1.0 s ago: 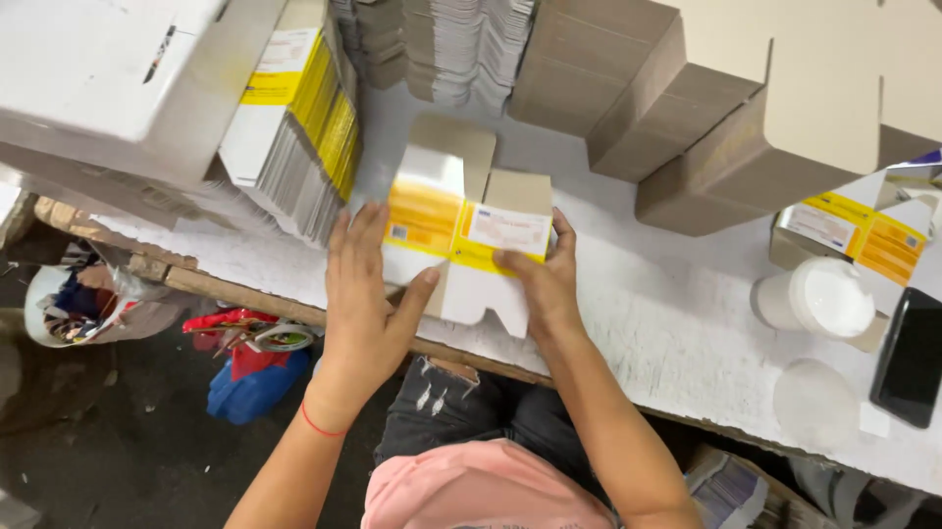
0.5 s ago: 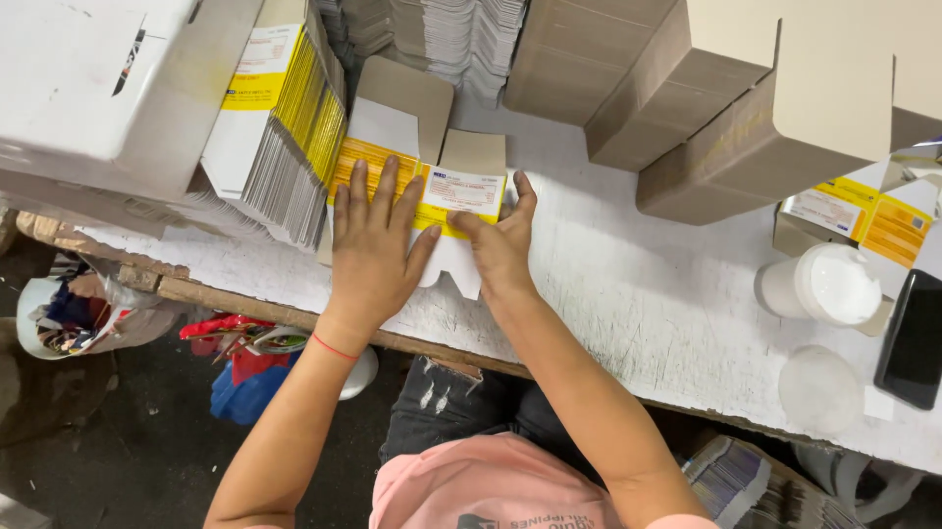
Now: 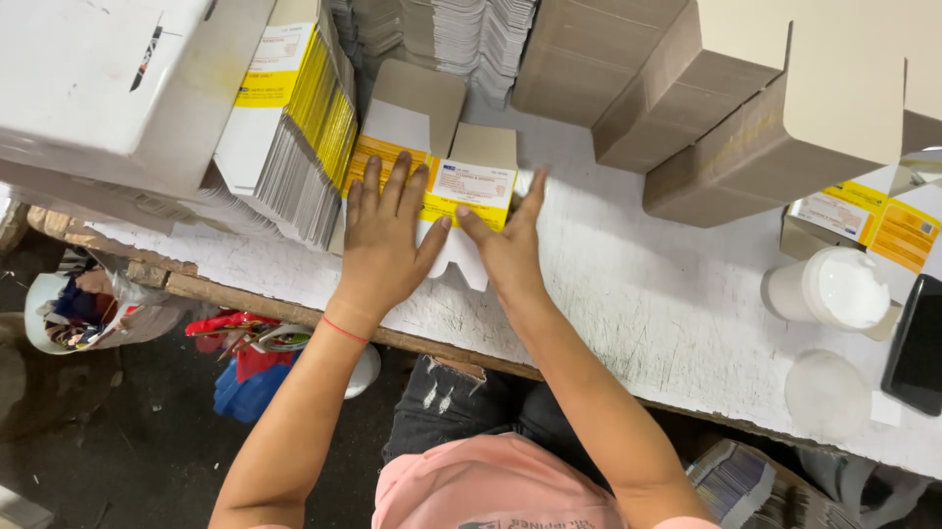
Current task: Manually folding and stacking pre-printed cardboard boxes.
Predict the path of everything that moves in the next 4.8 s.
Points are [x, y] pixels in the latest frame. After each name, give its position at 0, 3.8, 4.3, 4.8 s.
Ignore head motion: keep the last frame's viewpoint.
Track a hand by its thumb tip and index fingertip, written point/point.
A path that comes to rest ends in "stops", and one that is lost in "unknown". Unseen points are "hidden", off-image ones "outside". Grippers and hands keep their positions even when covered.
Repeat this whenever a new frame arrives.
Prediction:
folded yellow and white cartons: [430, 184] [474, 206] stops
white rectangular block: hidden [319, 109] [441, 129] [416, 149]
left hand: [445, 222]/[419, 166] [423, 256]/[192, 94] [472, 187]/[395, 121] [458, 203]/[401, 147]
right hand: [468, 213]/[546, 172] [545, 196]/[560, 161] [546, 188]/[563, 153] [546, 190]/[565, 153]

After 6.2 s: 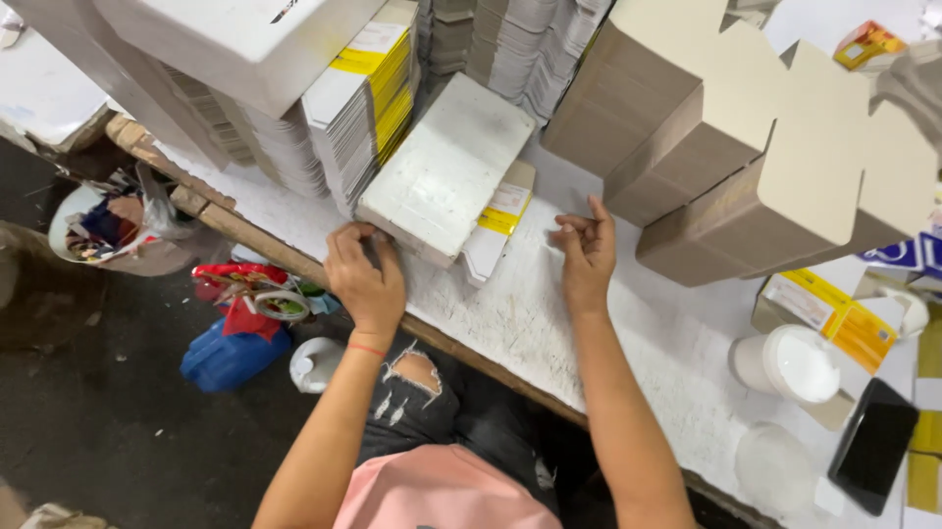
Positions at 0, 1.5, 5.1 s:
left hand: [384, 235]/[371, 228] [376, 262]/[368, 249] unknown
right hand: [569, 226]/[593, 197] [710, 429]/[762, 428] unknown

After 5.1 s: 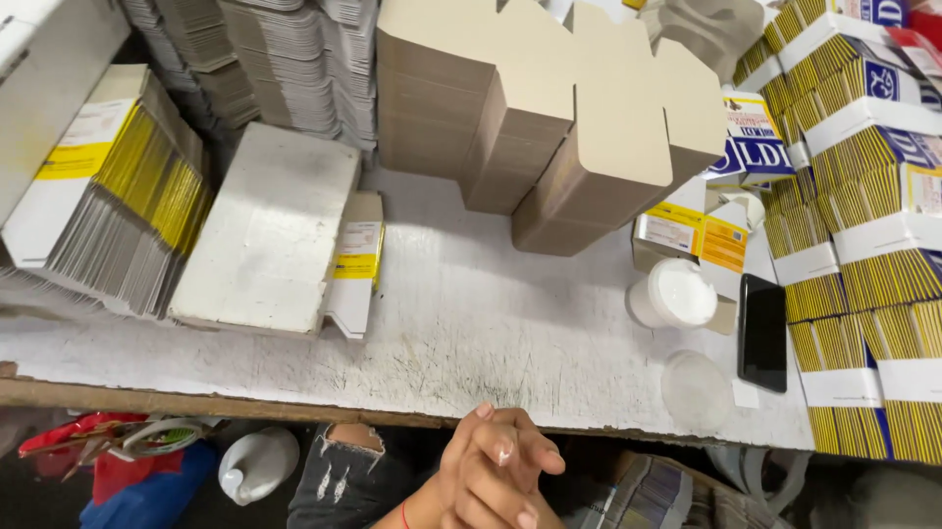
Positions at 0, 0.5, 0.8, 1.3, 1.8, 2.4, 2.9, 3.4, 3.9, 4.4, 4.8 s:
die-cut carton with yellow print: [581, 73] [581, 73] [581, 73] [581, 73] [581, 73] [581, 73] [593, 71] [564, 240] [526, 343] [525, 353] [525, 352]

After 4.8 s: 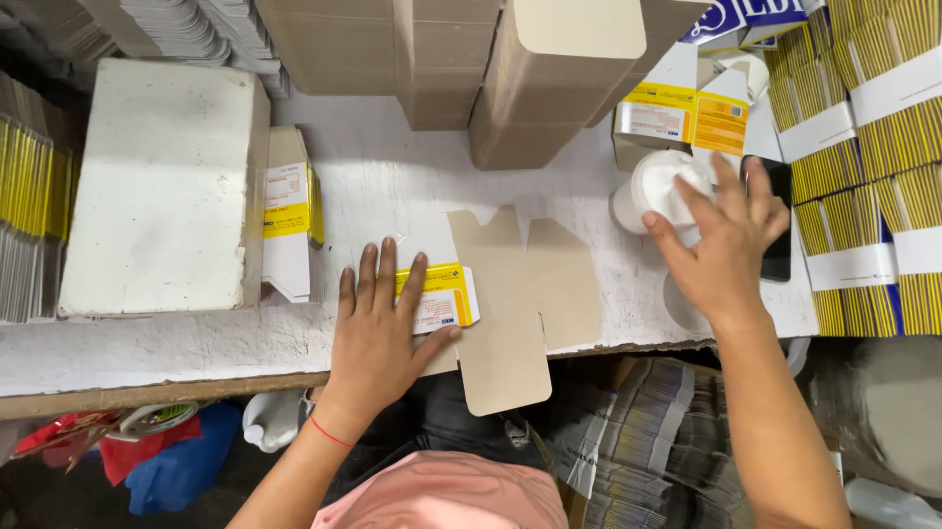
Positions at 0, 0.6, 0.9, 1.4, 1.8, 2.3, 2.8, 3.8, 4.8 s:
die-cut carton with yellow print: [486, 294] [477, 292] [463, 296] [462, 303] [460, 302] [457, 300] [463, 292] stops
right hand: [643, 221]/[673, 187] [700, 224]/[696, 201] [671, 224]/[697, 174] [649, 230]/[689, 174] [656, 230]/[691, 184] [656, 223]/[694, 182] [543, 278]/[526, 258] [488, 286]/[468, 272] [496, 286]/[474, 269]

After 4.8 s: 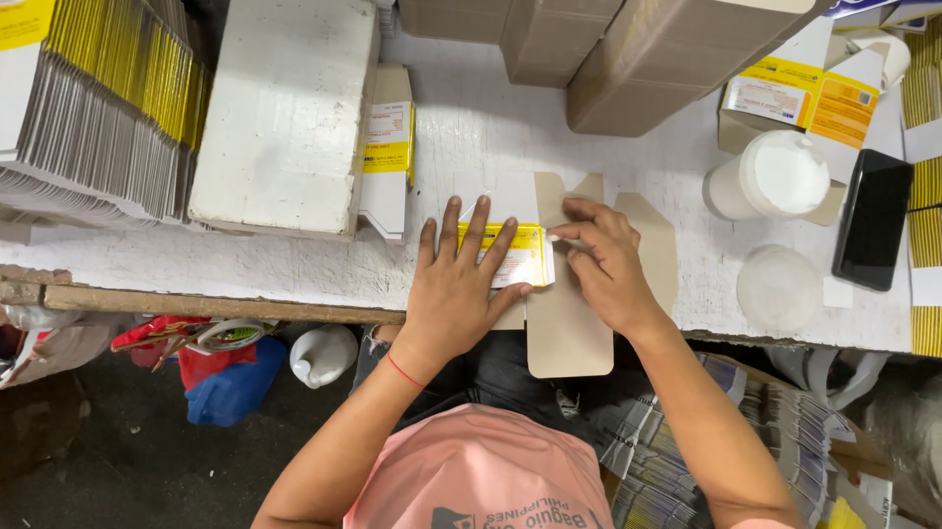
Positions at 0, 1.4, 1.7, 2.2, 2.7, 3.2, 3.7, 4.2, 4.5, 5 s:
die-cut carton with yellow print: [558, 259] [544, 247] [543, 246] [542, 246] [546, 247] [547, 248] [543, 246] [545, 245] stops
left hand: [527, 286]/[511, 217] [522, 261]/[518, 204] [522, 260]/[518, 203] [523, 260]/[519, 203] [525, 260]/[522, 202] [542, 276]/[546, 217] [532, 343]/[542, 293] [251, 322]/[255, 292] [418, 348]/[374, 290] [544, 211]/[513, 188]
right hand: [576, 258]/[556, 238] [605, 254]/[633, 195] [578, 267]/[606, 206] [573, 266]/[596, 207] [571, 265]/[594, 209] [569, 268]/[592, 209] [570, 270]/[594, 210] stops

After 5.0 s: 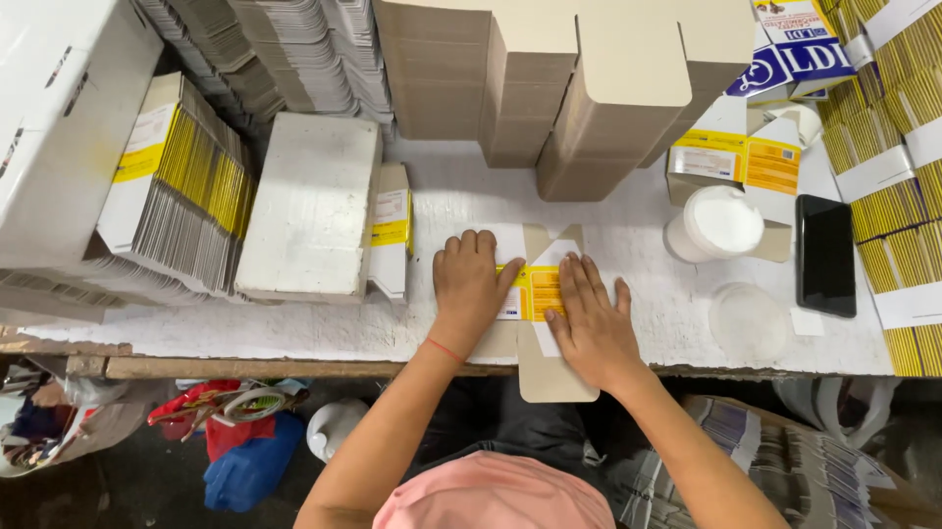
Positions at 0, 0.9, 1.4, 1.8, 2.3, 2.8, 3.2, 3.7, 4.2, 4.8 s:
left hand: [520, 264]/[492, 247] [404, 273]/[526, 255] [404, 291]/[517, 311] [400, 249]/[530, 332] [384, 215]/[543, 325] [74, 34]/[326, 75] [134, 45]/outside [259, 71]/outside [509, 295]/[507, 228] [549, 340]/[540, 287]
right hand: [551, 310]/[567, 259] [548, 310]/[566, 258] [552, 310]/[564, 255] [547, 308]/[564, 255] [543, 316]/[567, 253] [549, 310]/[566, 255] [550, 310]/[567, 256] [552, 311]/[568, 258] [548, 315]/[570, 259] [634, 129]/[665, 51]

